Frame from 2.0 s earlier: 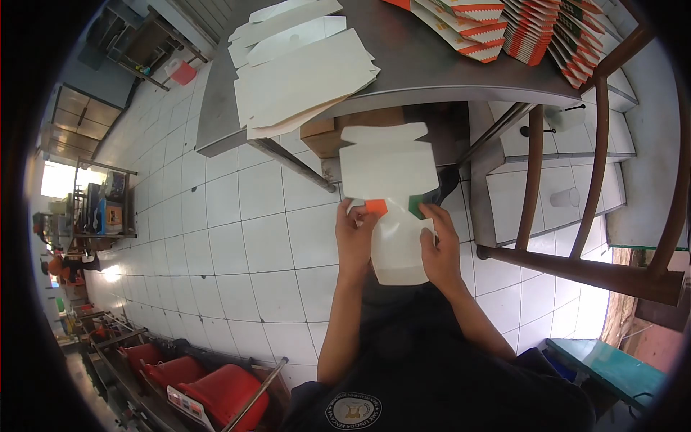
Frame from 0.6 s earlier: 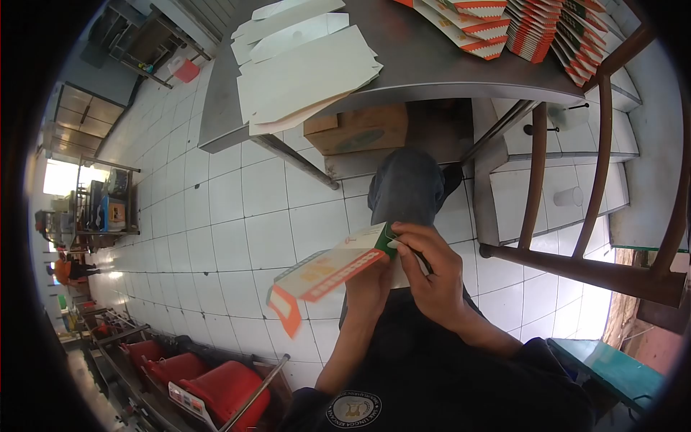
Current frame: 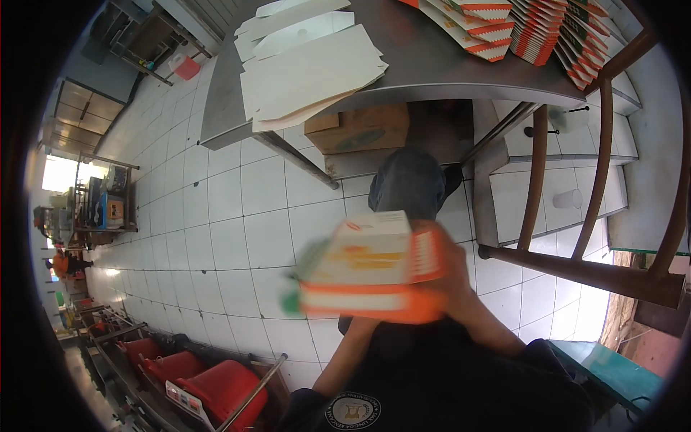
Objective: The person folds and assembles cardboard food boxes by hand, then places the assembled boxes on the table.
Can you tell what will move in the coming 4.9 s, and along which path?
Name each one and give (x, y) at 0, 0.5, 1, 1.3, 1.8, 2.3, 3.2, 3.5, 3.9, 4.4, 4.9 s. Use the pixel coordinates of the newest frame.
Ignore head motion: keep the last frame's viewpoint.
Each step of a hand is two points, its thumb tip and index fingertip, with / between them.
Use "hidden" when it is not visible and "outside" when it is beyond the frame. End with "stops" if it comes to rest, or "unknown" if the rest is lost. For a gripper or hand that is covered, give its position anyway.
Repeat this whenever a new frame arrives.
printed cardboard food box: (373, 259) (421, 225) (424, 227) (423, 223) (427, 221) (436, 226) (435, 219) (438, 230) (439, 243) (443, 242) (402, 213)
left hand: (389, 276)/(380, 256) (364, 248)/(366, 216) (386, 250)/(379, 242) (379, 251)/(376, 243) (382, 244)/(378, 238) (388, 246)/(386, 236) (391, 254)/(378, 247) (389, 256)/(377, 246) (381, 255)/(371, 240) (386, 254)/(379, 238) (374, 238)/(373, 228)
right hand: (410, 262)/(412, 237) (411, 241)/(411, 234) (400, 245)/(393, 237) (396, 240)/(383, 236) (397, 238)/(383, 231) (399, 248)/(397, 234) (404, 254)/(398, 248) (406, 263)/(398, 251) (409, 272)/(416, 239) (409, 266)/(415, 238) (386, 242)/(386, 229)

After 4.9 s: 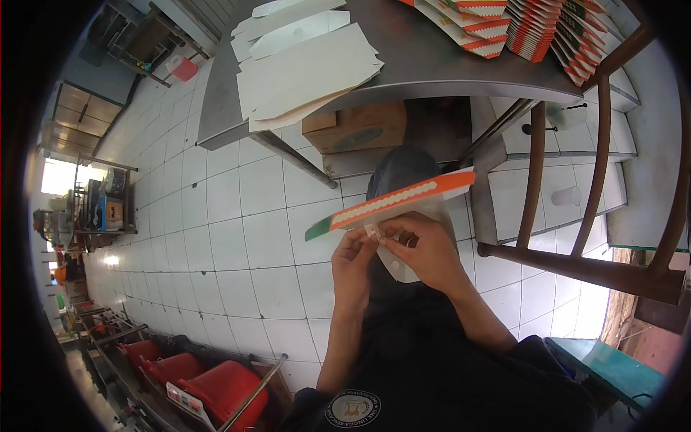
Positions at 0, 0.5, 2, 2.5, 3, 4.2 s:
printed cardboard food box: (399, 211) (391, 226) (401, 210) (411, 208) (429, 196) (410, 201)
left hand: (372, 237)/(370, 227) (366, 237)/(368, 226) (366, 239)/(365, 228) (376, 236)/(368, 227) (424, 276)/(416, 248) (397, 230)/(393, 214)
right hand: (383, 241)/(383, 227) (381, 242)/(382, 223) (378, 243)/(377, 224) (390, 234)/(384, 233) (417, 224)/(410, 220) (403, 227)/(403, 219)

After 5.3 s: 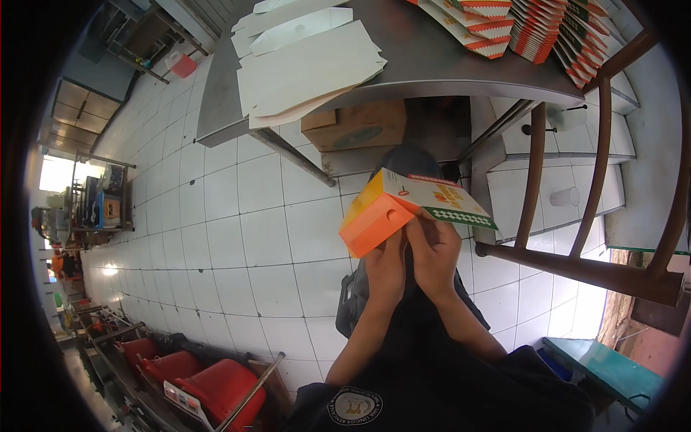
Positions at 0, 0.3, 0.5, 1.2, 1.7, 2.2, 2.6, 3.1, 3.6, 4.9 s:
printed cardboard food box: (408, 203) (422, 203) (438, 194) (438, 211) (434, 205) (439, 225) (413, 209) (409, 208) (401, 229) (398, 230)
left hand: (399, 225)/(399, 212) (401, 275)/(388, 259) (397, 236)/(386, 217) (390, 227)/(384, 214) (392, 222)/(387, 215) (389, 233)/(386, 218) (383, 229)/(378, 226) (382, 235)/(380, 230) (376, 253)/(359, 231) (378, 200)/(352, 176)
right hand: (407, 218)/(407, 208) (419, 220)/(420, 210) (414, 240)/(413, 221) (413, 227)/(408, 223) (405, 220)/(400, 217) (406, 237)/(405, 220) (390, 232)/(386, 229) (388, 234)/(387, 233) (432, 222)/(444, 199) (415, 207)/(428, 167)

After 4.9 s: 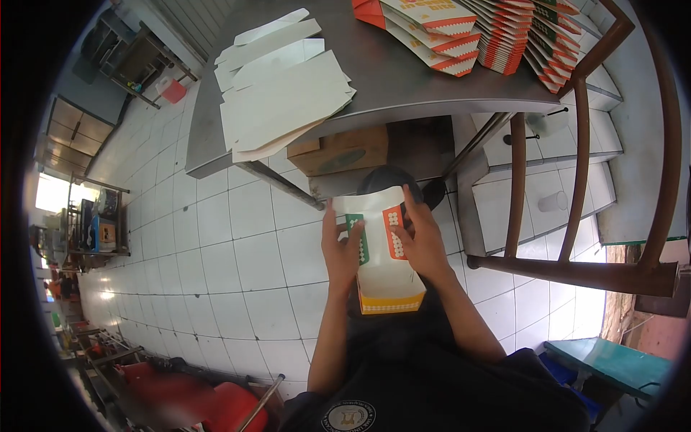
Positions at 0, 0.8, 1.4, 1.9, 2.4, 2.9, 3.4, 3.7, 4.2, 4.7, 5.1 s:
printed cardboard food box: (380, 251) (397, 282) (389, 287) (384, 288) (383, 289) (376, 294) (380, 274) (368, 273) (375, 279) (381, 274) (383, 280)
left hand: (359, 223)/(334, 201) (371, 243)/(369, 230) (339, 236)/(355, 241) (368, 259)/(378, 249) (368, 263)/(370, 256) (365, 262)/(362, 253) (369, 285)/(351, 266) (327, 255)/(309, 239) (346, 259)/(343, 252) (357, 259)/(351, 253) (359, 253)/(355, 250)
right hand: (395, 228)/(405, 189) (400, 240)/(401, 217) (386, 263)/(379, 244) (386, 253)/(384, 243) (383, 255)/(380, 244) (378, 278)/(371, 258) (412, 232)/(419, 235) (404, 234)/(415, 235) (369, 263)/(377, 247) (374, 254)/(374, 248) (373, 253)/(368, 249)

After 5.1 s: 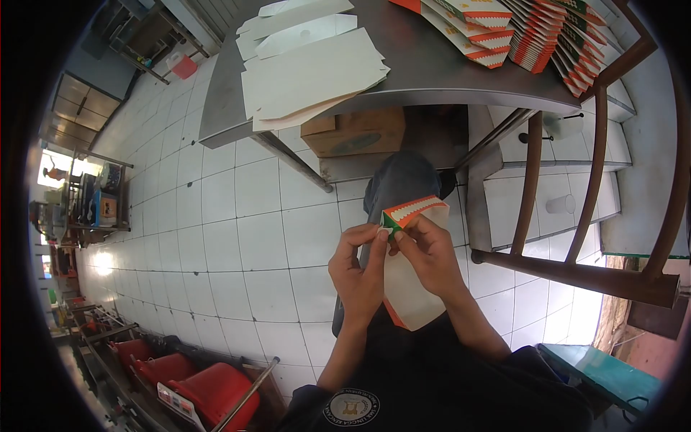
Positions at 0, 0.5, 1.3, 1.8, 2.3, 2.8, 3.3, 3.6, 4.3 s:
printed cardboard food box: (404, 265) (401, 267) (407, 265) (397, 280) (398, 298) (398, 288) (400, 264) (419, 330) outside
left hand: (382, 235)/(378, 232) (387, 225)/(382, 224) (390, 234)/(381, 235) (366, 231)/(359, 232) (370, 231)/(370, 247) (364, 230)/(368, 248) (386, 272)/(376, 272) (407, 331)/(403, 314) unknown
right hand: (395, 236)/(390, 232) (398, 230)/(396, 226) (396, 236)/(396, 231) (440, 240)/(436, 225) (410, 236)/(406, 238) (407, 233)/(408, 241) (423, 223)/(417, 233) (441, 309)/(409, 303) (422, 2)/outside

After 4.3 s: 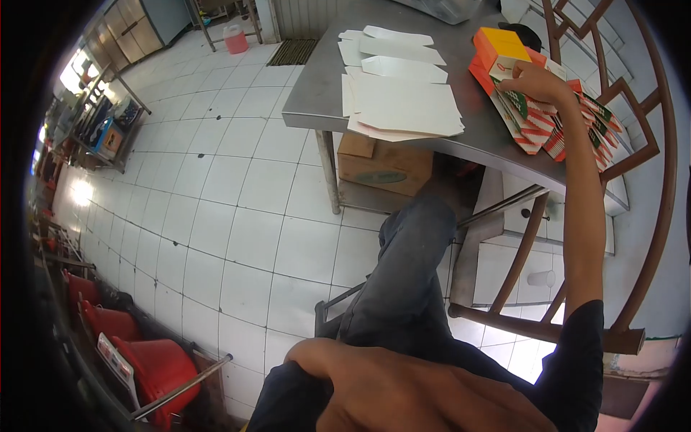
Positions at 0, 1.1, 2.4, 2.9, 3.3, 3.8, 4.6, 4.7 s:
printed cardboard food box: (404, 95) (404, 95) (403, 210) (421, 216) (416, 240) (416, 238) (414, 223) (408, 223)
left hand: outside (472, 234)/(457, 228) (385, 251)/(377, 230) (407, 255)/(401, 239) (393, 270)/(389, 236) (408, 292)/(414, 262) (406, 289)/(401, 276) (411, 295)/(406, 276)
right hand: (502, 86)/(522, 86) (416, 111)/(421, 76) (428, 277)/(432, 248) (441, 274)/(450, 266) (435, 289)/(435, 283) (430, 290)/(437, 271) (430, 285)/(439, 277) (426, 285)/(434, 276)

